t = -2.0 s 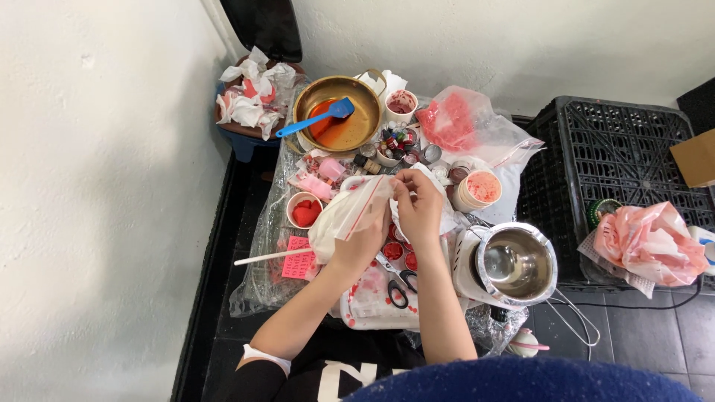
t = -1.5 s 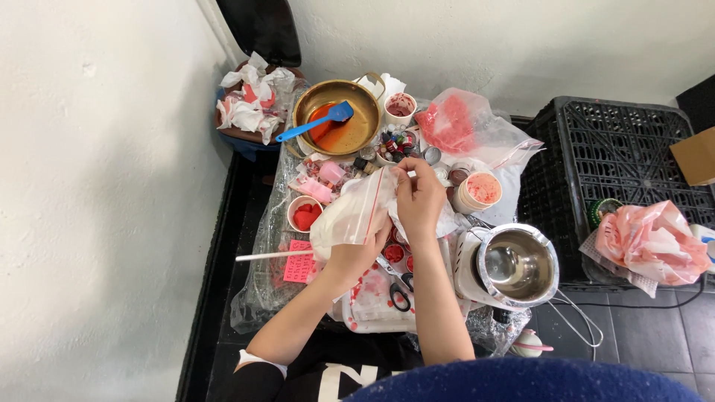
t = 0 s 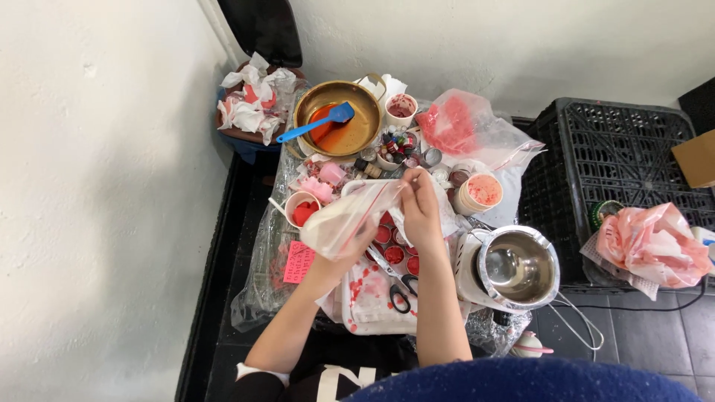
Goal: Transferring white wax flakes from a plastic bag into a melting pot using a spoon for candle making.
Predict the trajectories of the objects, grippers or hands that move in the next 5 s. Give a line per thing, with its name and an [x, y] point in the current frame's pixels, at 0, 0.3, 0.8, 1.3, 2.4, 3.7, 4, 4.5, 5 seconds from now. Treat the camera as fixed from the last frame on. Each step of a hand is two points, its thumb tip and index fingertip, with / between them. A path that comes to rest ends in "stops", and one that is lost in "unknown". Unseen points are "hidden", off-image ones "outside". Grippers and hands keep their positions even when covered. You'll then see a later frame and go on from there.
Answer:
clear zip bag of white wax flakes: [349, 219] [348, 206] [335, 205] [336, 221] [328, 209] [339, 229] [341, 226] [344, 226] [352, 225]
left hand: [370, 223]/[370, 218] [361, 215]/[355, 225] [365, 201]/[381, 176] [371, 196]/[369, 188] [390, 210]/[373, 176] [356, 202]/[362, 202] [359, 202]/[366, 202] [361, 199]/[366, 198] [368, 201]/[372, 200]
right hand: [407, 182]/[406, 181] [402, 193]/[400, 194] [375, 202]/[390, 186] [373, 204]/[381, 197] [393, 200]/[399, 197] [370, 213]/[374, 205] [373, 213]/[376, 210] [377, 215]/[377, 211] [386, 226]/[386, 222]

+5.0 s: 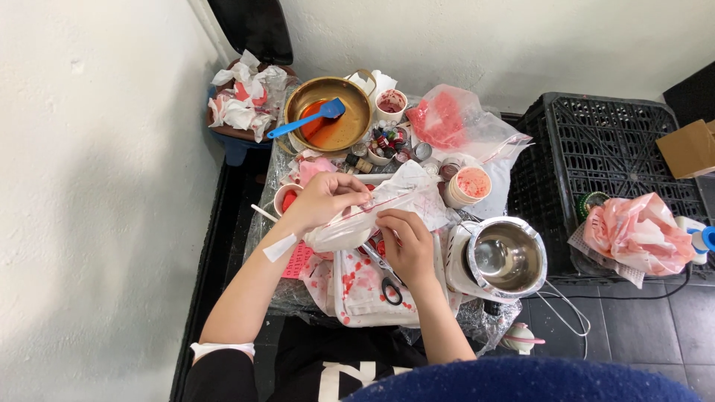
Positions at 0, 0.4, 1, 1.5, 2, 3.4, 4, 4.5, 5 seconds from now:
clear zip bag of white wax flakes: [349, 223] [350, 226] [352, 243] [342, 217] [340, 220] [331, 219] [339, 231] [356, 219] [355, 222]
left hand: [364, 199]/[368, 198] [359, 204]/[365, 201] [400, 208]/[386, 202] [398, 213]/[394, 223] [324, 147]/[319, 150] [267, 193]/[284, 221] [352, 211]/[347, 198] [324, 195]/[323, 174] [330, 223]/[332, 215]
right hand: [383, 223]/[382, 219] [428, 194]/[420, 190] [397, 204]/[407, 190] [394, 227]/[404, 222] [407, 227]/[408, 229] [338, 194]/[343, 194] [338, 224]/[339, 187] [435, 141]/[431, 130] [413, 157]/[429, 153]

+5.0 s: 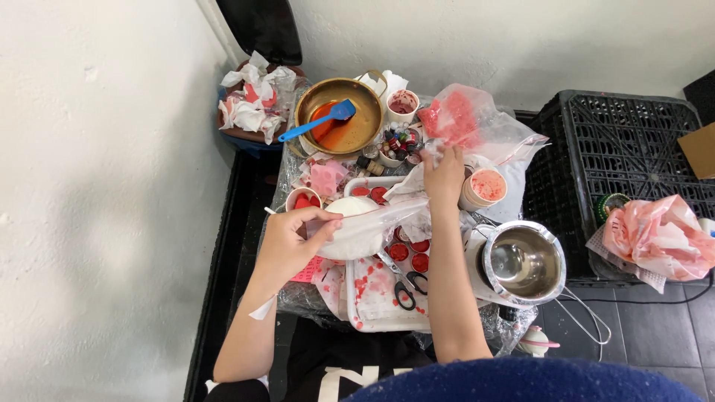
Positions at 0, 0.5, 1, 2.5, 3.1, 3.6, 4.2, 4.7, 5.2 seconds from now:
clear zip bag of white wax flakes: [362, 226] [355, 223] [347, 237] [349, 247] [354, 225] [353, 228] [352, 233] [354, 227] [354, 227]
left hand: [336, 227]/[339, 218] [332, 207]/[329, 201] [340, 208]/[343, 220] [371, 230]/[362, 233] [367, 245]/[355, 241] [368, 237]/[354, 239] [369, 240]/[359, 241] [380, 259]/[371, 257] [386, 255]/[368, 255]
right hand: [421, 157]/[437, 152] [415, 182]/[416, 176] [355, 214]/[358, 215] [370, 236]/[378, 231] [373, 245]/[372, 237] [375, 243]/[376, 231] [379, 244]/[381, 233] [386, 245]/[380, 256] [390, 244]/[376, 239]

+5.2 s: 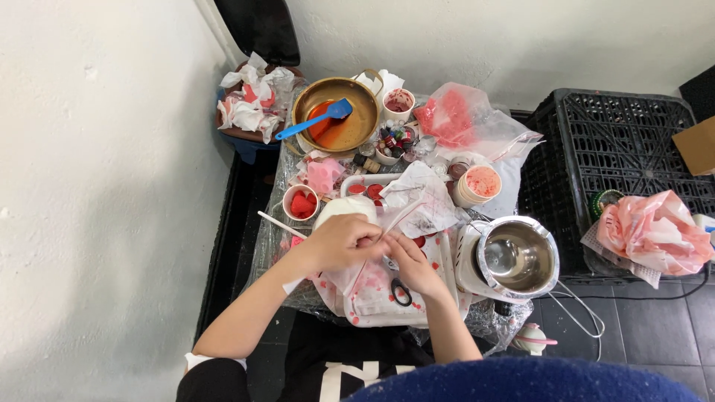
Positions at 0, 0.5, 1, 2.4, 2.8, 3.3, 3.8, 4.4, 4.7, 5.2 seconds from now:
clear zip bag of white wax flakes: [354, 223] [359, 229] [357, 223] [361, 228] [357, 232] [353, 233] [350, 243] [347, 252] stops
long white spoon with pink-stained bowl: [292, 230] [292, 230] [292, 230] [292, 230] [292, 230] [292, 230] [263, 254] hidden [259, 311] [362, 269]
left hand: [385, 251]/[368, 251] [380, 238]/[373, 249] [383, 249]/[373, 249] [358, 241]/[345, 245] [329, 208]/[323, 209] [289, 237]/[295, 225] [277, 243]/[282, 237] [228, 255]/[237, 238] [312, 243]/[321, 231] [378, 235]/[386, 221]
right hand: [389, 241]/[376, 237] [389, 241]/[385, 253] [387, 248]/[377, 254] [382, 246]/[383, 254] [412, 268]/[417, 281] [411, 252]/[417, 264] [404, 253]/[412, 262] [403, 255]/[410, 262] [406, 255]/[417, 237] [396, 235]/[400, 225]

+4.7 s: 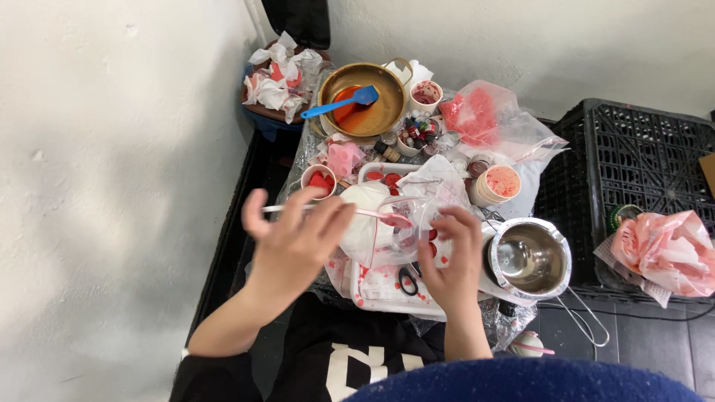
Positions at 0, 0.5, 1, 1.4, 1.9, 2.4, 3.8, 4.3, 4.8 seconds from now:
clear zip bag of white wax flakes: [378, 226] [378, 226] [378, 218] [388, 221] [419, 226] [530, 215] [523, 193] [530, 194] [534, 196]
long white spoon with pink-stained bowl: [338, 210] [392, 223] [430, 231] [422, 236] [461, 245] [581, 261] [614, 296] [608, 288] [614, 266]
left hand: [335, 213]/[346, 203] [401, 212]/[412, 198] [357, 257]/[351, 182] [372, 244]/[365, 188] [387, 243]/[389, 193] [483, 214]/[503, 170] [472, 189]/[488, 149] [479, 191]/[493, 152] [484, 191]/[500, 152]
right hand: [424, 237]/[437, 220] [415, 219]/[420, 208] [425, 238]/[432, 229] [422, 245]/[428, 246] [463, 251]/[469, 254] [581, 265]/[587, 275] [614, 300]/[623, 308] [601, 297]/[606, 304] [609, 274]/[622, 282]

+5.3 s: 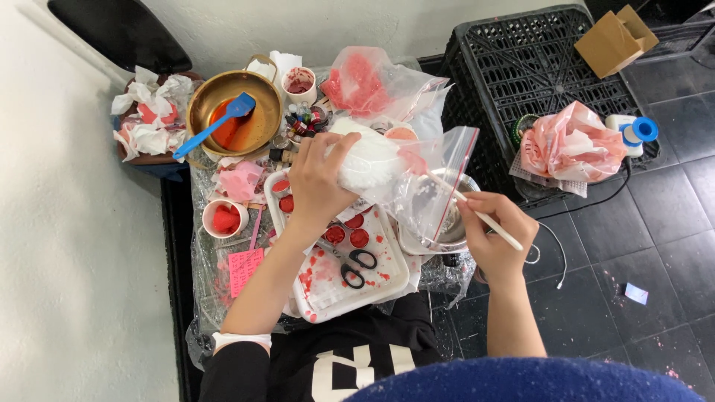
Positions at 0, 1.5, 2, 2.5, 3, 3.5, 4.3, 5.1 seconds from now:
clear zip bag of white wax flakes: [397, 173] [398, 189] [392, 184] [389, 183] [390, 185] [396, 184] [403, 193] [398, 195]
long white spoon with pink-stained bowl: [459, 198] [496, 221] [524, 236] [497, 238] [520, 236] [511, 245] [460, 196] [483, 218]
left hand: [370, 175]/[358, 135] [375, 184]/[362, 148] [367, 181]/[358, 148] [362, 179]/[356, 147] [363, 180]/[356, 149] [368, 179]/[359, 148] [371, 184]/[364, 155] [359, 186]/[362, 157]
right hand: [463, 199]/[470, 203] [506, 221]/[517, 226] [533, 236]/[545, 246] [502, 247]/[505, 246] [526, 237]/[538, 241] [514, 243]/[527, 251] [465, 196]/[471, 202] [492, 217]/[497, 224]

